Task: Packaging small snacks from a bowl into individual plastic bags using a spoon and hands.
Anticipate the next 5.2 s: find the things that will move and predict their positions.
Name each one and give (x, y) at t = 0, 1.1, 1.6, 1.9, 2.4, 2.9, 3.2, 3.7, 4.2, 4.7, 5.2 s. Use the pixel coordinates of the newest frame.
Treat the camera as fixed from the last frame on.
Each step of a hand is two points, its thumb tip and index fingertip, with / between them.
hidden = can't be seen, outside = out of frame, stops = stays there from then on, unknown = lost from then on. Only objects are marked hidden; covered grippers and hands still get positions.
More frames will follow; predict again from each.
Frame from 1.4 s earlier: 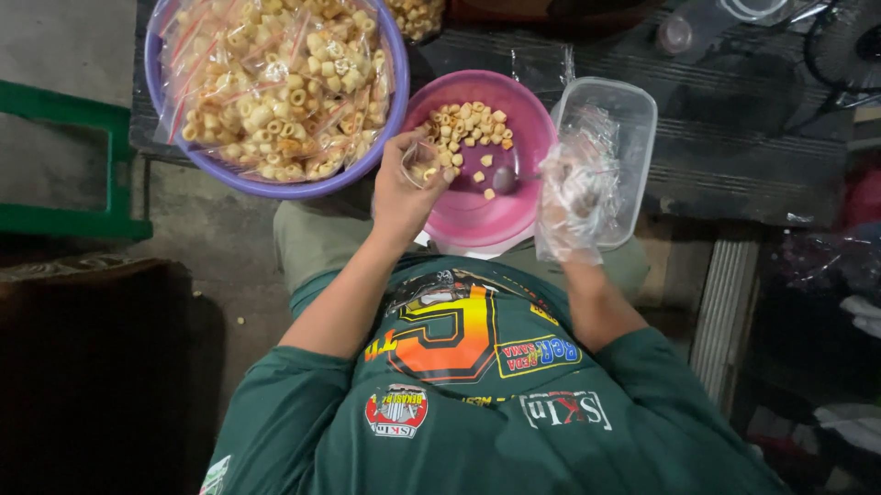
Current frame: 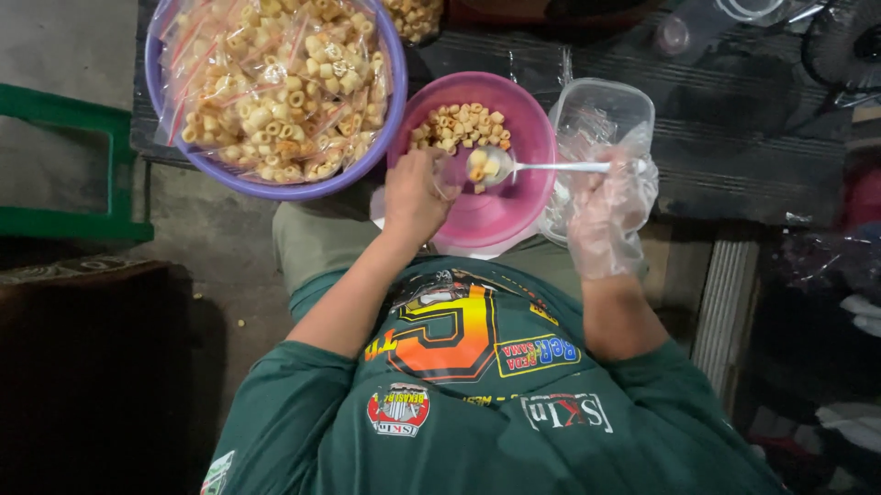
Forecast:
metal spoon: (540, 166) (472, 168) (482, 164) (525, 153) (517, 182) (492, 193) (536, 166) (477, 165) (484, 160) (509, 166) (532, 179)
small clear zip bag: (446, 175) (411, 169) (406, 167) (428, 173) (452, 183) (459, 191) (425, 167) (408, 165) (403, 165) (420, 168) (457, 184)
left hand: (457, 191)/(442, 155) (439, 167)/(409, 138) (432, 163)/(401, 133) (453, 182)/(425, 147) (474, 194)/(456, 156) (477, 201)/(460, 160) (452, 172)/(424, 139) (436, 164)/(405, 131) (433, 164)/(399, 130) (445, 170)/(413, 138) (474, 193)/(461, 154)
right hand: (620, 145)/(600, 148) (504, 147)/(497, 157) (510, 148)/(515, 161) (598, 135)/(575, 139) (542, 178)/(538, 192) (524, 186)/(516, 185) (552, 163)/(543, 174) (501, 148)/(495, 173) (526, 147)/(509, 154) (576, 147)/(551, 152) (617, 147)/(582, 167)

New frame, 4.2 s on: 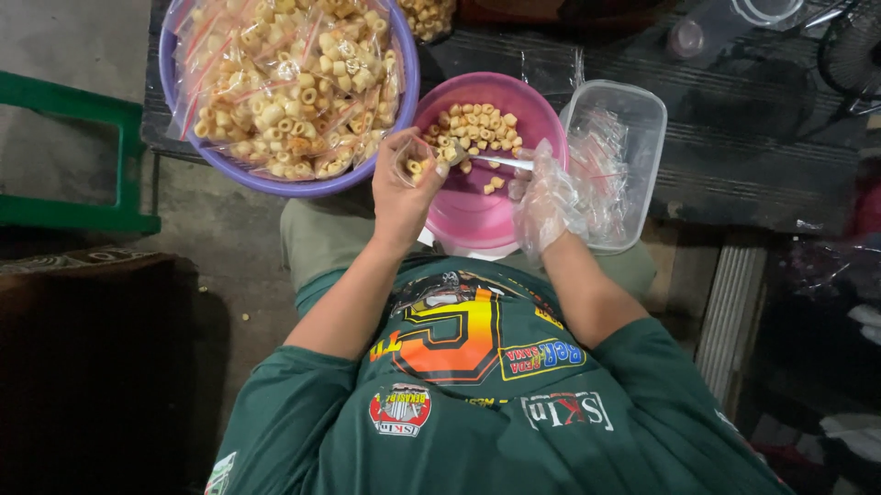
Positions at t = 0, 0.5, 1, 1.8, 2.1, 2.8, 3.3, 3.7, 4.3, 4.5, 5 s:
metal spoon: (493, 159) (518, 167) (543, 180) (516, 189) (533, 179) (485, 163) (487, 159) (526, 147) (522, 191) (553, 168) (495, 183)
small clear zip bag: (413, 164) (429, 167) (466, 183) (464, 187) (460, 180) (415, 170) (412, 166) (436, 173) (461, 185) (454, 182) (420, 175)
left hand: (443, 163)/(409, 128) (454, 169)/(423, 136) (482, 193)/(470, 153) (480, 197)/(469, 157) (480, 193)/(465, 154) (433, 165)/(415, 132) (429, 160)/(407, 127) (463, 185)/(435, 144) (480, 198)/(464, 155) (481, 195)/(458, 150) (431, 174)/(418, 135)
right hand: (536, 148)/(518, 154) (587, 149)/(561, 153) (630, 150)/(593, 169) (556, 193)/(548, 195) (558, 197)/(572, 191) (515, 145)/(504, 163) (536, 143)/(515, 150) (599, 131)/(573, 140) (590, 175)/(586, 185) (633, 168)/(613, 188) (526, 153)/(516, 162)

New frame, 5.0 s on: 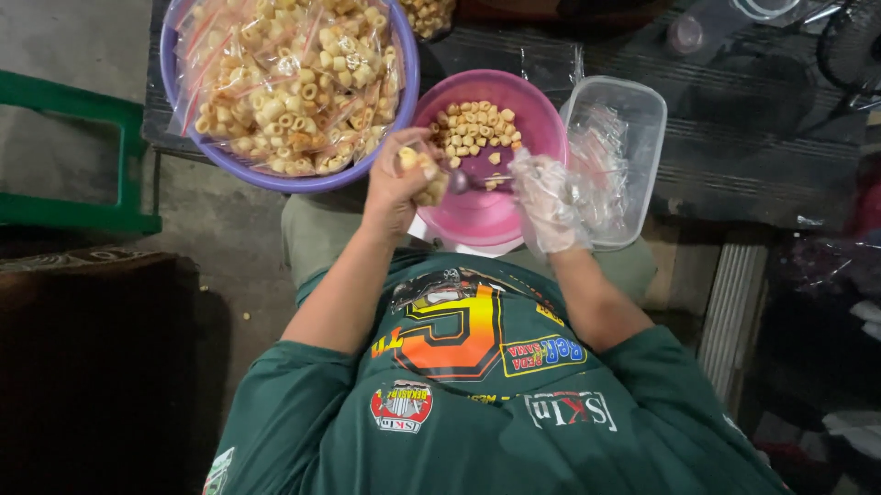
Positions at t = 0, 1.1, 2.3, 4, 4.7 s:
metal spoon: (496, 179) (529, 167) hidden (476, 169) (476, 169)
small clear zip bag: (421, 172) (453, 177) (457, 200) outside hidden
left hand: (432, 170)/(419, 131) (477, 192)/(459, 148) (475, 199)/(469, 155) (345, 30)/outside (480, 130)/(477, 94)
right hand: (527, 149)/(517, 158) (582, 169)/(591, 186) (470, 179)/(470, 181) (542, 196)/(546, 191) (641, 200)/(643, 194)

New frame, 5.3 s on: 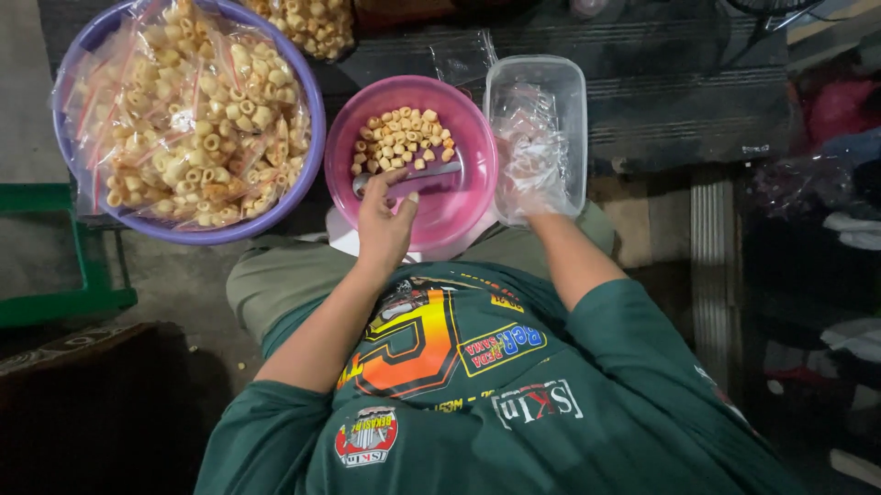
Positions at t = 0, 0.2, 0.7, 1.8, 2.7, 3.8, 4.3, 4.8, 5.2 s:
small clear zip bag: hidden hidden (521, 142) (442, 175) (431, 183) (420, 198) (419, 201) (425, 204) (420, 213)
left hand: (415, 197)/(406, 170) (412, 196)/(406, 169) (412, 198)/(404, 170) (393, 188)/(385, 190) (424, 210)/(416, 199) (426, 216)/(417, 216) (410, 212)/(411, 219) (406, 212)/(404, 222) (407, 213)/(404, 217)
right hand: (538, 157)/(537, 154) (537, 172)/(536, 171) (539, 147)/(538, 148) (472, 172)/(469, 164) (423, 195)/(431, 206) (430, 191)/(431, 210) (426, 209)/(427, 194) (428, 214)/(421, 210) (424, 231)/(418, 225)

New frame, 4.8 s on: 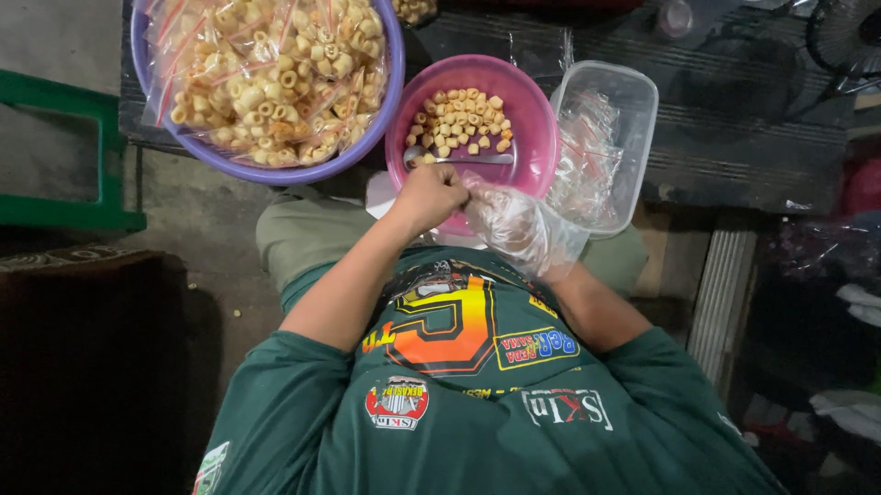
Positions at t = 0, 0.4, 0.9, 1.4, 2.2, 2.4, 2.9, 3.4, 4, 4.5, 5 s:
metal spoon: (458, 158) (458, 158) (458, 158) (458, 158) (458, 158) (458, 158) (459, 167) (460, 175) (487, 153) (472, 159) (475, 143)
small clear zip bag: (471, 190) (473, 197) (474, 206) (475, 208) (465, 195) (453, 178) (407, 157) (410, 156) (409, 155) (408, 154) (394, 149)
left hand: (463, 192)/(458, 201) (466, 193)/(459, 197) (473, 205)/(484, 186) (468, 221)/(484, 193) (464, 224)/(463, 174) (459, 202)/(449, 165) (439, 164)/(413, 133) (441, 165)/(412, 130) (436, 162)/(406, 122) (439, 162)/(405, 119) (426, 154)/(390, 115)
right hand: (464, 201)/(458, 196) (468, 215)/(464, 208) (474, 221)/(470, 217) (476, 226)/(476, 202) (480, 209)/(470, 157) (464, 211)/(462, 195) (449, 170)/(455, 169) (470, 190)/(469, 176) (491, 152)/(495, 161) (503, 146)/(496, 153) (516, 132)/(503, 142)

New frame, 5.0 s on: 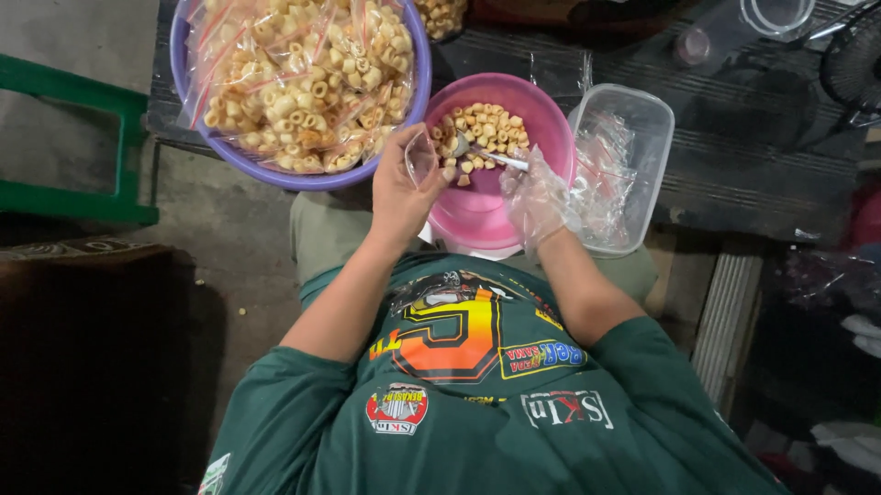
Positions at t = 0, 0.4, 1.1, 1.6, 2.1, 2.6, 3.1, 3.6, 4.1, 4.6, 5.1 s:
metal spoon: (496, 157) (520, 156) (508, 197) (552, 164) (511, 155) (516, 157) (533, 183) (571, 175) (525, 152) (535, 177) (499, 213)
small clear zip bag: (420, 161) (435, 165) (472, 185) (452, 165) (439, 165) (438, 164) (467, 178) (453, 178) (440, 175) stops
left hand: (451, 167)/(417, 128) (460, 175)/(433, 138) (490, 201)/(477, 155) (475, 176)/(454, 137) (465, 179)/(437, 135) (462, 174)/(435, 135) (477, 191)/(468, 150) (474, 190)/(456, 150) (459, 180)/(436, 142) stops
right hand: (536, 148)/(523, 157) (571, 146)/(550, 150) (546, 177)/(538, 193) (600, 138)/(587, 151) (542, 141)/(538, 160) (558, 153)/(544, 158) (610, 170)/(583, 179) (591, 175)/(590, 184) (518, 173)/(518, 170) (538, 181)/(533, 192) (528, 192)/(531, 203)

